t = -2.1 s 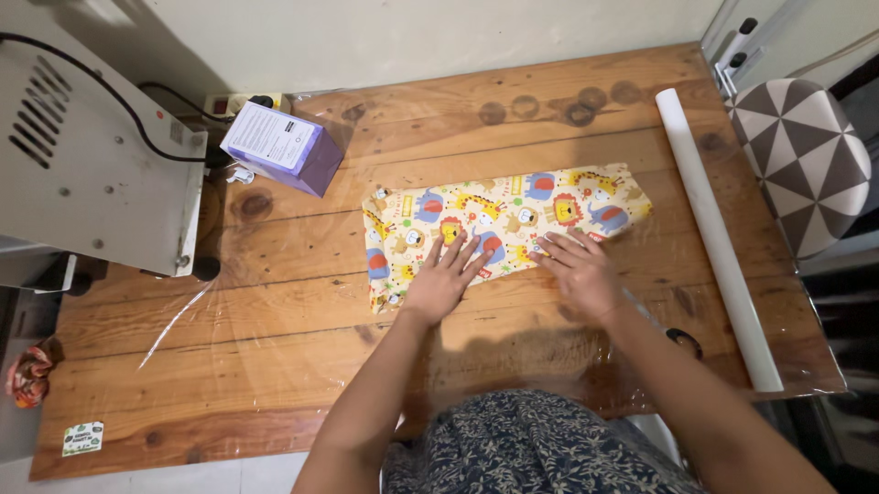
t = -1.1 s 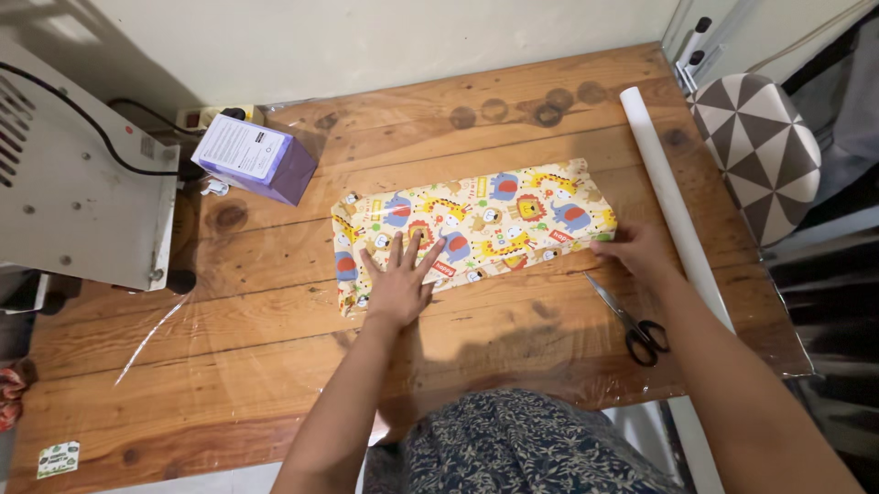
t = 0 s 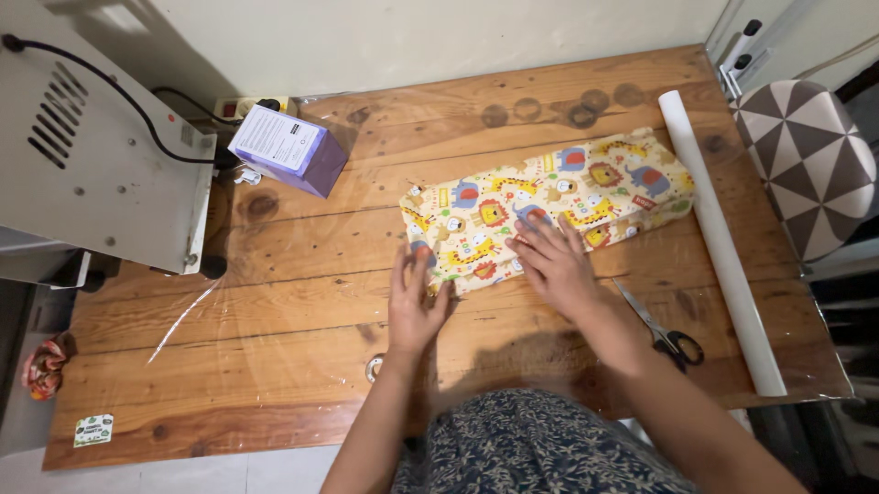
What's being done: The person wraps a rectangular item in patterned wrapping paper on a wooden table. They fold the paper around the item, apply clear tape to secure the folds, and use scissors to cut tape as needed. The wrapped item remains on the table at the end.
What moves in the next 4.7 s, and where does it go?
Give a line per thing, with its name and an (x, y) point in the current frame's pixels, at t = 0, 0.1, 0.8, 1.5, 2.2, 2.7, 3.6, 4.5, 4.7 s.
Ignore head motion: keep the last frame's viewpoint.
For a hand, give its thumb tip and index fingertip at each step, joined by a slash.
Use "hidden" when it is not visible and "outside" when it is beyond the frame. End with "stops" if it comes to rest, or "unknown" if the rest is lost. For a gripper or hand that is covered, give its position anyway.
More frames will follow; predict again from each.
animal-print wrapping paper: (547, 209) (548, 209) (557, 211) (556, 207) (543, 219) (559, 210) (568, 219) stops
left hand: (443, 285)/(429, 255) (442, 286)/(421, 251) (445, 288)/(442, 273) (459, 288)/(450, 296) (449, 314)/(446, 279) (467, 298)/(473, 263) (459, 302)/(474, 282) (452, 309)/(450, 290) (455, 312)/(458, 301)
right hand: (523, 259)/(510, 240) (520, 257)/(505, 243) (519, 262)/(511, 253) (475, 282)/(466, 271) (521, 282)/(509, 275) (523, 270)/(517, 265) (527, 287)/(520, 281) (541, 286)/(524, 279) (544, 288)/(525, 280)

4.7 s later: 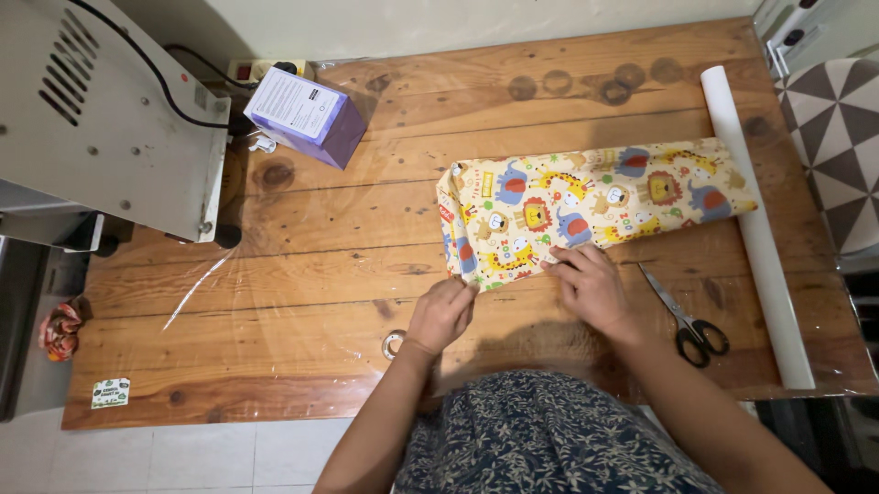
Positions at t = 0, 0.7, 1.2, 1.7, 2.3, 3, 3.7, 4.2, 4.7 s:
animal-print wrapping paper: (593, 204) (595, 203) (574, 132) (610, 167) (542, 179) (509, 195) (500, 204) (502, 210) (499, 213)
left hand: (472, 295)/(475, 285) (465, 214)/(446, 207) (478, 208)/(466, 212) (483, 230)/(468, 244) (429, 245)/(432, 236) (402, 274)/(376, 240) (385, 266)/(386, 268) (382, 267)/(384, 270) (374, 270)/(374, 268)
right hand: (563, 274)/(545, 265) (568, 283)/(546, 267) (556, 189)/(570, 159) (531, 227)/(523, 208) (607, 232)/(611, 215) (648, 205)/(664, 211) (647, 214)/(651, 202) (655, 224)/(657, 204) (657, 230)/(646, 210)

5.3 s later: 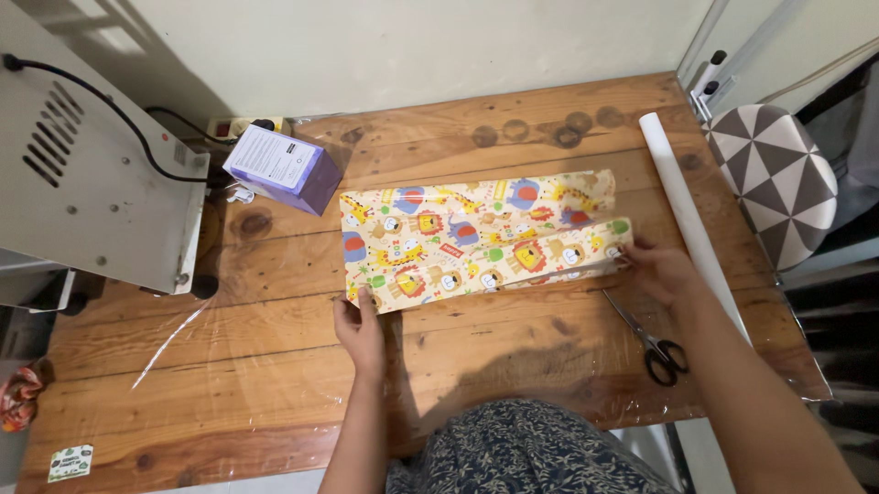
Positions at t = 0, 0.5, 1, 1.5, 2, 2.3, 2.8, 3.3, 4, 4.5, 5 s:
animal-print wrapping paper: (483, 239) (498, 226) (519, 227) (530, 251) (534, 263) (541, 249) (577, 255) (541, 247) (524, 252) (557, 227) (526, 183)
left hand: (363, 293)/(364, 291) (355, 264)/(358, 272) (370, 263)/(358, 246) (365, 254)/(364, 228) (371, 230)/(364, 240) (367, 233)/(364, 256) (401, 261)/(397, 250) (369, 260)/(371, 256) (383, 272)/(378, 250) (430, 282)/(421, 249) (452, 272)/(460, 259)
right hand: (629, 245)/(618, 236) (637, 196)/(647, 194) (678, 174)/(679, 182) (682, 178)/(687, 185) (670, 186)/(664, 189) (671, 218)/(672, 205) (708, 214)/(709, 201) (677, 209)/(692, 186) (633, 213)/(686, 177) (448, 266)/(471, 261) (496, 273)/(496, 266)

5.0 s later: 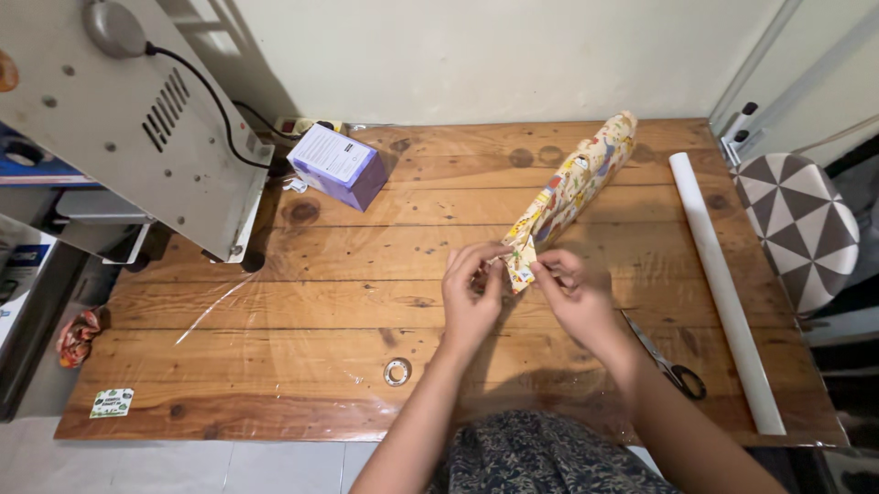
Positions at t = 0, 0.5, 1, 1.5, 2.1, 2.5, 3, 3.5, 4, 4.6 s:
animal-print wrapping paper: (571, 189) (582, 203) (579, 199) (576, 195) (577, 194) (542, 197) (500, 219) (494, 226) (534, 186) (531, 207)
left hand: (498, 261)/(507, 250) (517, 260)/(525, 244) (510, 257)/(515, 251) (509, 255)/(507, 262) (511, 259)/(512, 257) (489, 262)/(486, 250) (411, 285)/(399, 264) (501, 268)/(469, 247) (553, 260)/(565, 208) (514, 279)/(510, 248)
right hand: (534, 269)/(534, 263) (553, 271)/(556, 250) (539, 276)/(539, 260) (535, 266)/(535, 259) (530, 264)/(528, 257) (573, 242)/(572, 240) (626, 245)/(651, 230) (608, 258)/(608, 249) (589, 268)/(590, 255) (627, 257)/(628, 237)

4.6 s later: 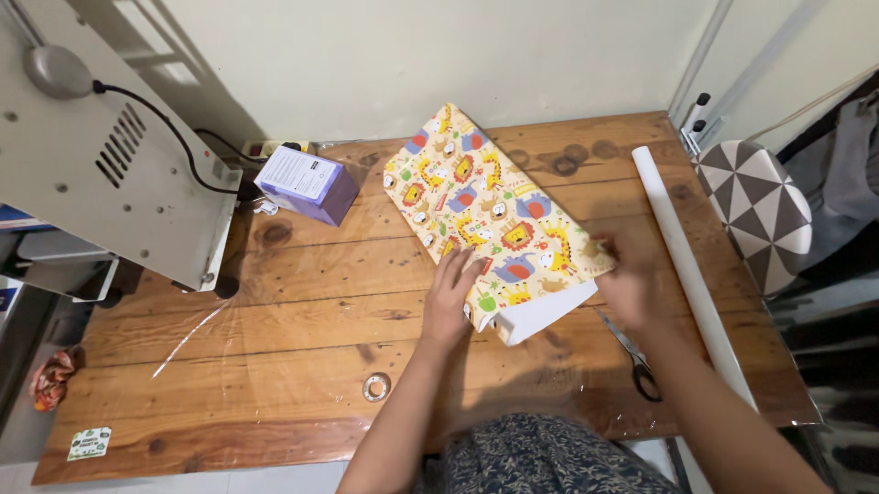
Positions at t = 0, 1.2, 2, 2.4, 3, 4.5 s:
animal-print wrapping paper: (494, 220) (515, 228) (471, 259) (473, 274) stops
small roll of clear tape: (376, 387) hidden hidden (379, 392) (469, 321) (539, 331)
left hand: (487, 291)/(481, 260) (460, 239)/(452, 201) (427, 364)/(399, 324) (389, 410)/(361, 371) (478, 337)/(463, 307) (545, 353)/(536, 312)
right hand: (600, 263)/(599, 242) (623, 250)/(616, 255) (554, 333)/(536, 294) (523, 340)/(501, 305) (524, 333)/(522, 297) (560, 328)/(556, 316)

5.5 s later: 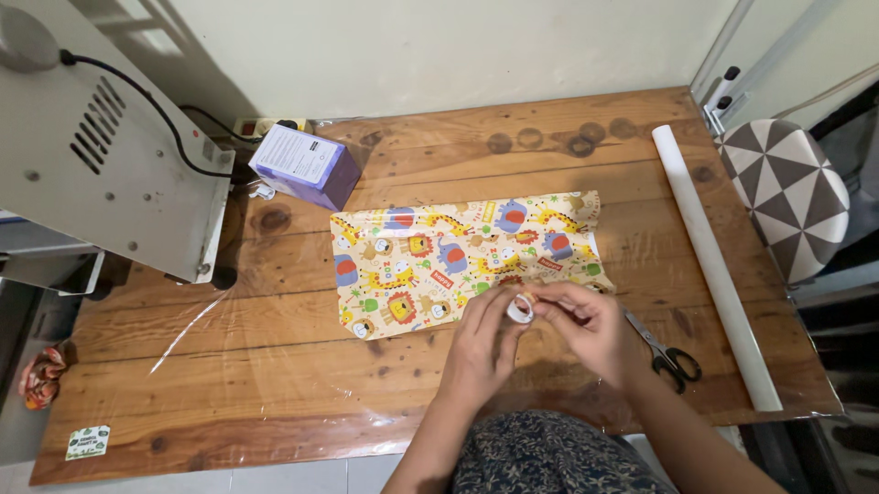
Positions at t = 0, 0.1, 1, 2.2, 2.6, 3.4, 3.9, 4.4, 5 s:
small roll of clear tape: (521, 307) (516, 307) (521, 315) (524, 321) (542, 332) (588, 346) (584, 323) (555, 311) (548, 311)
black-handled scissors: (659, 351) (659, 351) (659, 351) (659, 351) (659, 351) (656, 345) (654, 341) (700, 342) (645, 334)
left hand: (519, 328)/(512, 289) (517, 326)/(510, 288) (517, 332)/(518, 297) (546, 317)/(515, 284) (554, 312)/(546, 314) (605, 331)/(623, 320) (587, 305)/(601, 282) (576, 291)/(576, 272) (554, 293)/(568, 264)
right hand: (540, 308)/(531, 291) (539, 311)/(534, 295) (545, 311)/(544, 305) (538, 305)/(540, 300) (569, 285)/(572, 281) (627, 304)/(631, 298) (655, 359)/(663, 340) (709, 363)/(707, 341) (660, 370)/(657, 324)

